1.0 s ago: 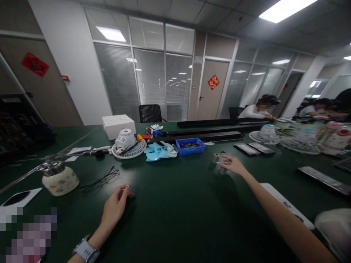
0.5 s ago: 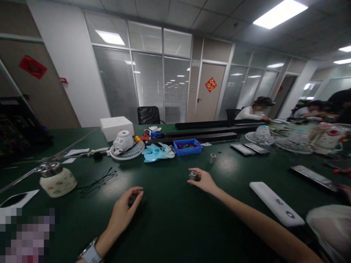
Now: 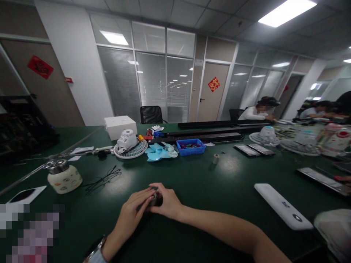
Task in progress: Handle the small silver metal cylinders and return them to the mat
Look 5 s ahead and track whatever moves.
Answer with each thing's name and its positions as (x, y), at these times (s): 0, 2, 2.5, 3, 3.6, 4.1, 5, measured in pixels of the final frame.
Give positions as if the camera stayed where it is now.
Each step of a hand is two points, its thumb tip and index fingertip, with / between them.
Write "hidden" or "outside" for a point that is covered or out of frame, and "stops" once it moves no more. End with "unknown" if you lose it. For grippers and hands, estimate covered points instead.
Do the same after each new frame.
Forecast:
small silver metal cylinder: (156, 198) (226, 168) stops
tiny dark metal gear: hidden (138, 196) (138, 196) (138, 196) (136, 195) (215, 154) (223, 162)
right hand: (148, 213)/(149, 186) (221, 169)/(222, 163) (221, 169)/(222, 163) (210, 171)/(213, 161) (137, 197)/(134, 195) (218, 159)/(214, 155) (226, 163)/(222, 159)

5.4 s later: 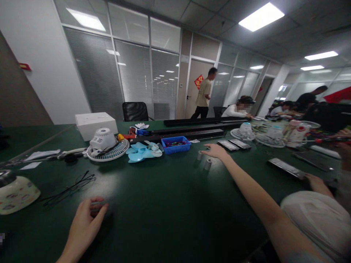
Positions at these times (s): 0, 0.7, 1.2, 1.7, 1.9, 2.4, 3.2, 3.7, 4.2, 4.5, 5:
small silver metal cylinder: (200, 156) (190, 157) (143, 191) (145, 193) (141, 193) (143, 191) (201, 158) stops
tiny dark metal gear: hidden hidden hidden hidden (138, 185) (123, 197) (118, 199) (130, 196) (198, 144) (202, 152) (202, 152)
left hand: (108, 205)/(102, 201) (109, 206)/(105, 203) (136, 194)/(137, 186) (144, 188)/(144, 187) (134, 184)/(129, 185) (123, 200)/(121, 195) (105, 194)/(114, 194) (104, 196)/(113, 196) (106, 195)/(113, 196) stops
right hand: (203, 152)/(206, 146) (190, 162)/(189, 158) (137, 201)/(141, 187) (135, 203)/(142, 188) (136, 203)/(141, 189) (140, 198)/(143, 188) (159, 177)/(160, 170) (130, 198)/(130, 197) (199, 148)/(195, 146) (203, 152)/(202, 152) (204, 152)/(202, 152)

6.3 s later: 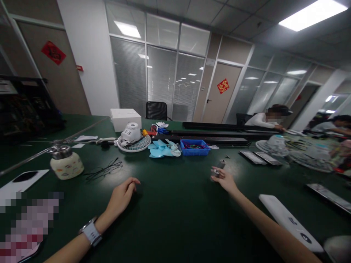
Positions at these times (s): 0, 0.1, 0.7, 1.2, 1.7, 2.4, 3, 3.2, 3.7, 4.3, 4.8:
small silver metal cylinder: (216, 173) (198, 176) (166, 181) (163, 181) (226, 174) (231, 173) stops
small silver metal cylinder: (222, 164) (222, 164) (222, 164) (222, 164) (222, 164) (222, 164) (222, 164) (222, 164) (222, 164) (223, 163) (175, 171)
tiny dark metal gear: hidden hidden hidden (148, 184) (146, 185) (142, 187) (233, 166) (233, 167) (233, 167) hidden hidden
left hand: (134, 182)/(139, 183) (139, 182)/(143, 180) (165, 177)/(165, 172) (148, 186)/(148, 178) (140, 177)/(142, 177) (135, 178)/(140, 178) (135, 180)/(140, 184) (135, 180)/(140, 184) (137, 180)/(141, 184) (137, 181)/(141, 184) (145, 181)/(148, 176)
right hand: (211, 176)/(212, 168) (195, 180)/(194, 169) (160, 189)/(163, 173) (159, 190)/(160, 177) (218, 173)/(222, 168) (142, 188)/(144, 183) (235, 164)/(235, 164) (234, 166)/(234, 167) (234, 166)/(235, 167) (219, 164)/(223, 160) (169, 176)/(172, 172)

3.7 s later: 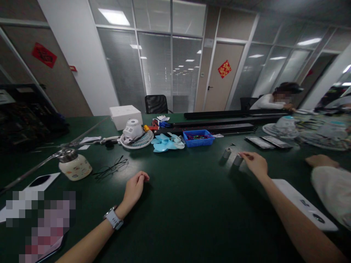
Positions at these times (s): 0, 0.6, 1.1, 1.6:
small silver metal cylinder: (227, 153) (229, 151) (181, 164) (163, 181)
left hand: (143, 175)/(148, 179) (144, 176)/(149, 179) (152, 176)/(154, 171) (159, 175)/(160, 172)
right hand: (241, 153)/(241, 154) (225, 153)/(229, 148) (175, 169)/(177, 164) (154, 187)/(157, 182)

